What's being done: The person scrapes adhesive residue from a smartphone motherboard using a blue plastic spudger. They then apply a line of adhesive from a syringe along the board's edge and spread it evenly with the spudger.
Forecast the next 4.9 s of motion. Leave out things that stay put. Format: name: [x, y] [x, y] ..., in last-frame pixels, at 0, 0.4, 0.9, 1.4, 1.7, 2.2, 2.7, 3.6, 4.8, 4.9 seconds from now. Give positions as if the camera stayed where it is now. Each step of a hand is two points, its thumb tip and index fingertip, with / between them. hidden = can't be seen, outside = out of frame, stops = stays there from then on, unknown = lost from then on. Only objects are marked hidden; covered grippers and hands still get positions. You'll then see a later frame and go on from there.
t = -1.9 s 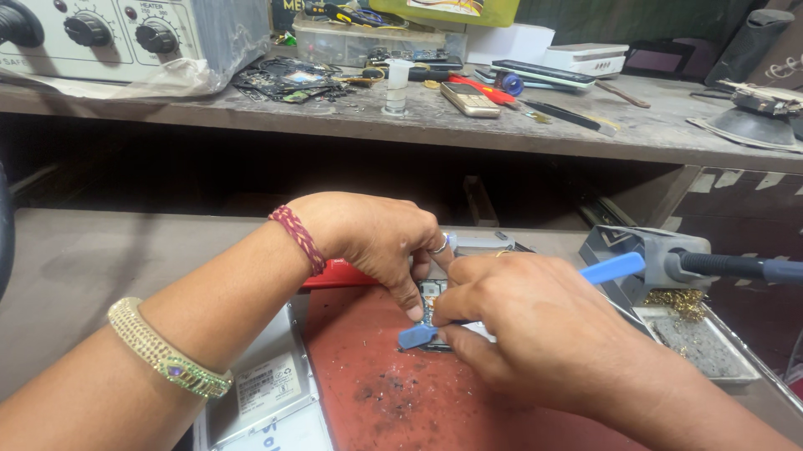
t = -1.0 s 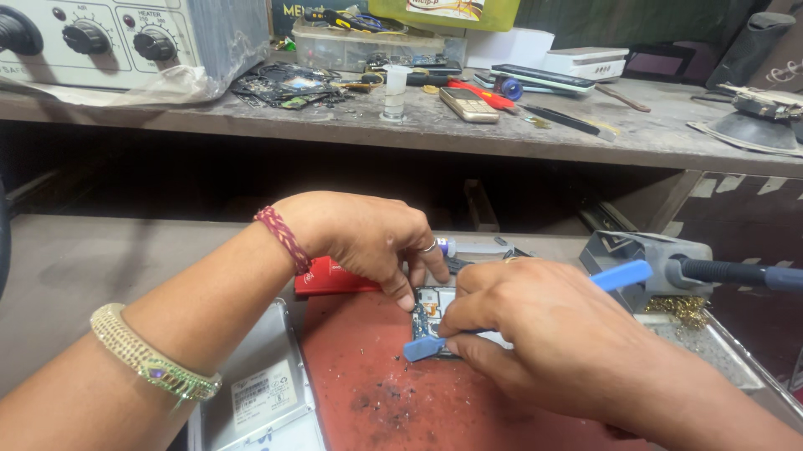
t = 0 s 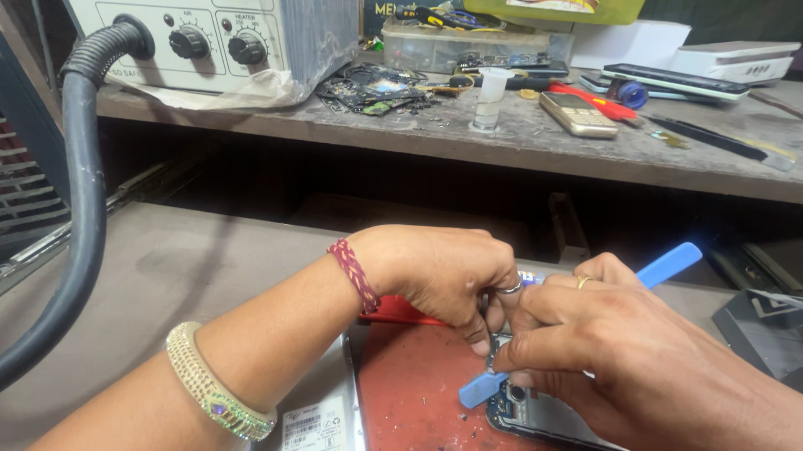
blue plastic spudger: [581, 324] [576, 318] [613, 299] [652, 291] [655, 302] [632, 317] stops
flux paste syringe: [532, 279] [532, 279] [532, 279] [532, 279] [517, 281] [532, 246] [598, 207] [600, 217] [607, 221] [614, 219]
left hand: [473, 355]/[485, 335] [475, 355]/[479, 329] [468, 315]/[492, 321] [474, 290]/[499, 285] [482, 277]/[495, 253] [481, 257]/[502, 239] [563, 245]/[579, 233] [506, 279]/[525, 263] [552, 303]/[548, 287] [558, 301]/[550, 283]
right hand: [528, 387]/[493, 376] [525, 373]/[492, 363] [545, 333]/[528, 323] [554, 303]/[549, 290] [576, 299]/[572, 287] [574, 319]/[564, 299] [595, 270]/[546, 250] [614, 237]/[591, 201] [614, 242]/[723, 119] [614, 240]/[745, 116]

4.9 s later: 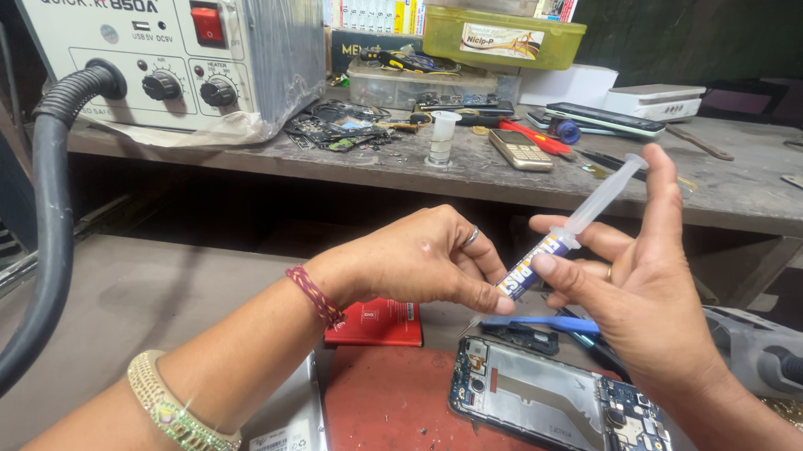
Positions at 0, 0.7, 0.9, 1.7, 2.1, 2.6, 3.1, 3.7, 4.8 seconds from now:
flux paste syringe: [562, 238] [559, 247] [550, 254] [547, 254] [543, 253] [543, 256] [539, 262] [535, 265] [526, 275]
left hand: [505, 314]/[501, 298] [438, 313]/[460, 306] [440, 324]/[462, 318] [450, 333]/[471, 326] [460, 336]/[467, 323] [461, 338]/[468, 324] [464, 342]/[469, 327] stops
right hand: [553, 257]/[653, 148] [541, 270]/[636, 154] [534, 277]/[621, 160] [533, 277]/[616, 166] [527, 273]/[606, 157] [527, 279]/[607, 159] [520, 282]/[595, 158] [518, 288]/[592, 158] [510, 304]/[581, 159]

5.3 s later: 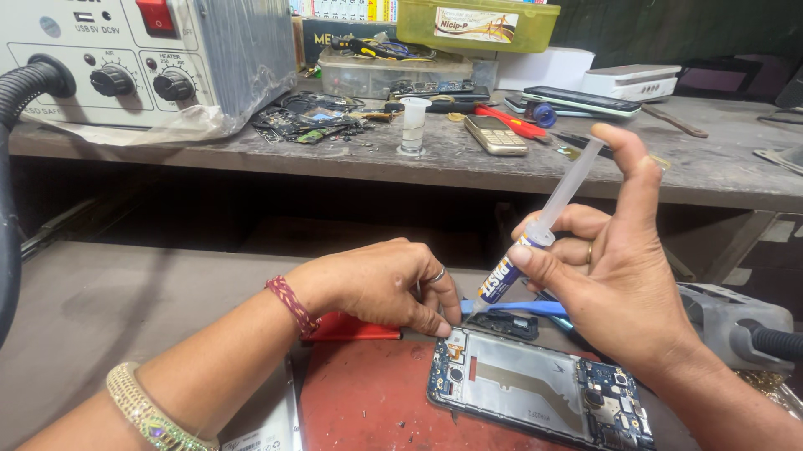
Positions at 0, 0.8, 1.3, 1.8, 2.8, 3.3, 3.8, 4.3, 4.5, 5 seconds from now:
blue plastic spudger: [542, 307] [542, 307] [542, 307] [542, 307] [551, 302] [555, 302] [549, 305] [539, 313] [528, 320] [520, 324]
flux paste syringe: [540, 233] [559, 215] [504, 231] [433, 256] [419, 278] [461, 282] stops
left hand: [442, 339]/[450, 324] [484, 260]/[486, 254] [455, 267]/[466, 240] [384, 266]/[400, 249] [391, 273]/[404, 252] [430, 323]/[451, 318] [436, 315]/[455, 315] [438, 323]/[453, 318] [435, 333]/[450, 321] [437, 344]/[449, 330]
right hand: [525, 250]/[597, 139] [543, 222]/[634, 134] [528, 246]/[604, 160] [512, 289]/[510, 233] [522, 319]/[510, 299] [510, 325]/[487, 308] [496, 324]/[479, 306] [488, 332]/[474, 323] [476, 339]/[463, 328] [479, 346]/[455, 332]

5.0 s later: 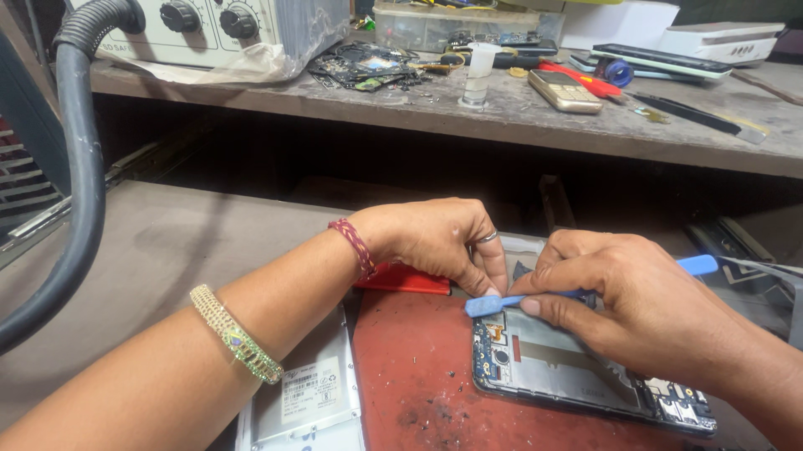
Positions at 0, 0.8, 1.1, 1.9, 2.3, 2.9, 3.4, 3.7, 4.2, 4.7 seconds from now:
blue plastic spudger: [588, 289] [586, 297] [588, 291] [580, 315] [582, 314] [579, 323] [576, 331] [571, 334] [575, 333] [592, 324]
left hand: [486, 306]/[498, 294] [490, 313]/[499, 299] [491, 313]/[500, 299] [496, 307]/[498, 304] [472, 329]/[495, 310] stops
right hand: [531, 311]/[506, 295] [527, 319]/[506, 303] [530, 320]/[509, 305] [524, 354]/[504, 337] [523, 351]/[504, 335] [532, 369]/[509, 353] [530, 374]/[509, 358] [532, 379]/[509, 365] [532, 382]/[512, 366] [551, 370]/[530, 358]

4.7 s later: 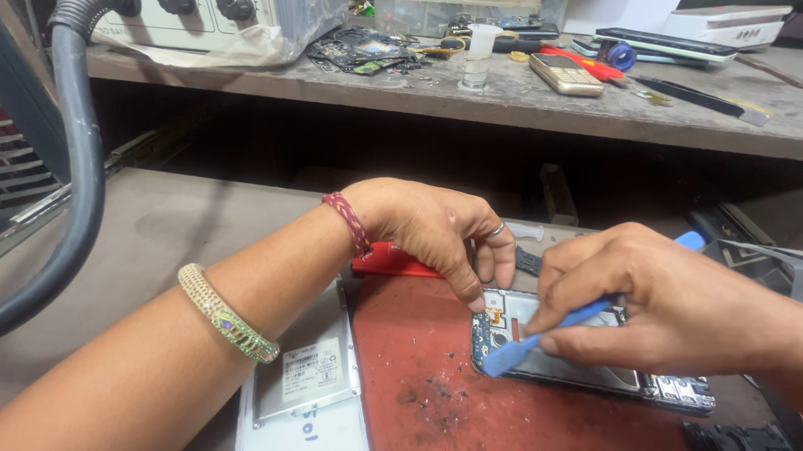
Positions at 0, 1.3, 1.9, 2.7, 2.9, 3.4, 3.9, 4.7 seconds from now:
blue plastic spudger: [593, 306] [612, 314] [581, 310] [590, 320] [591, 319] [579, 324] [580, 308] [592, 289]
right hand: [551, 354]/[530, 342] [571, 363]/[550, 357] [536, 361]/[508, 345] [548, 373]/[529, 361] [542, 372]/[522, 357] [541, 370]/[522, 356] [530, 351]/[507, 332] [537, 331]/[518, 316]

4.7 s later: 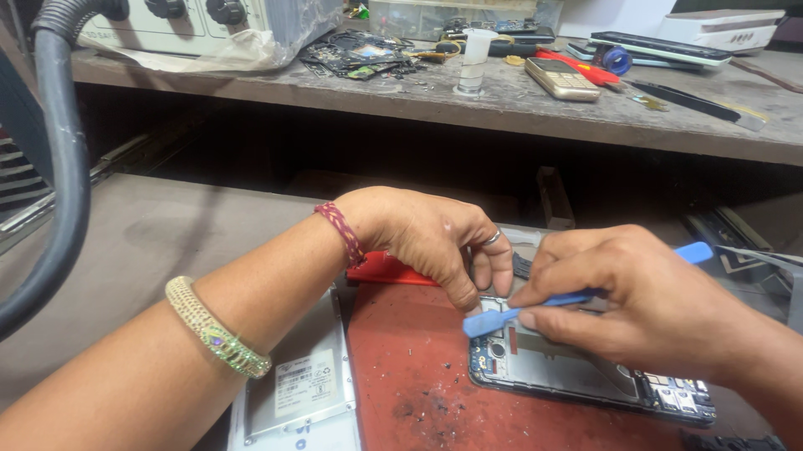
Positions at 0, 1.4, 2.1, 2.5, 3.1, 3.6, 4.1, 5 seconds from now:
blue plastic spudger: [587, 294] [592, 296] [597, 308] [598, 308] [595, 300] [600, 294] [595, 284] [592, 290]
right hand: [532, 336]/[513, 321] [542, 339]/[523, 326] [559, 355]/[539, 343] [559, 348]/[538, 335] [554, 339]/[538, 324] [548, 326]/[534, 315] [547, 319]/[533, 311] [536, 324]/[527, 313]

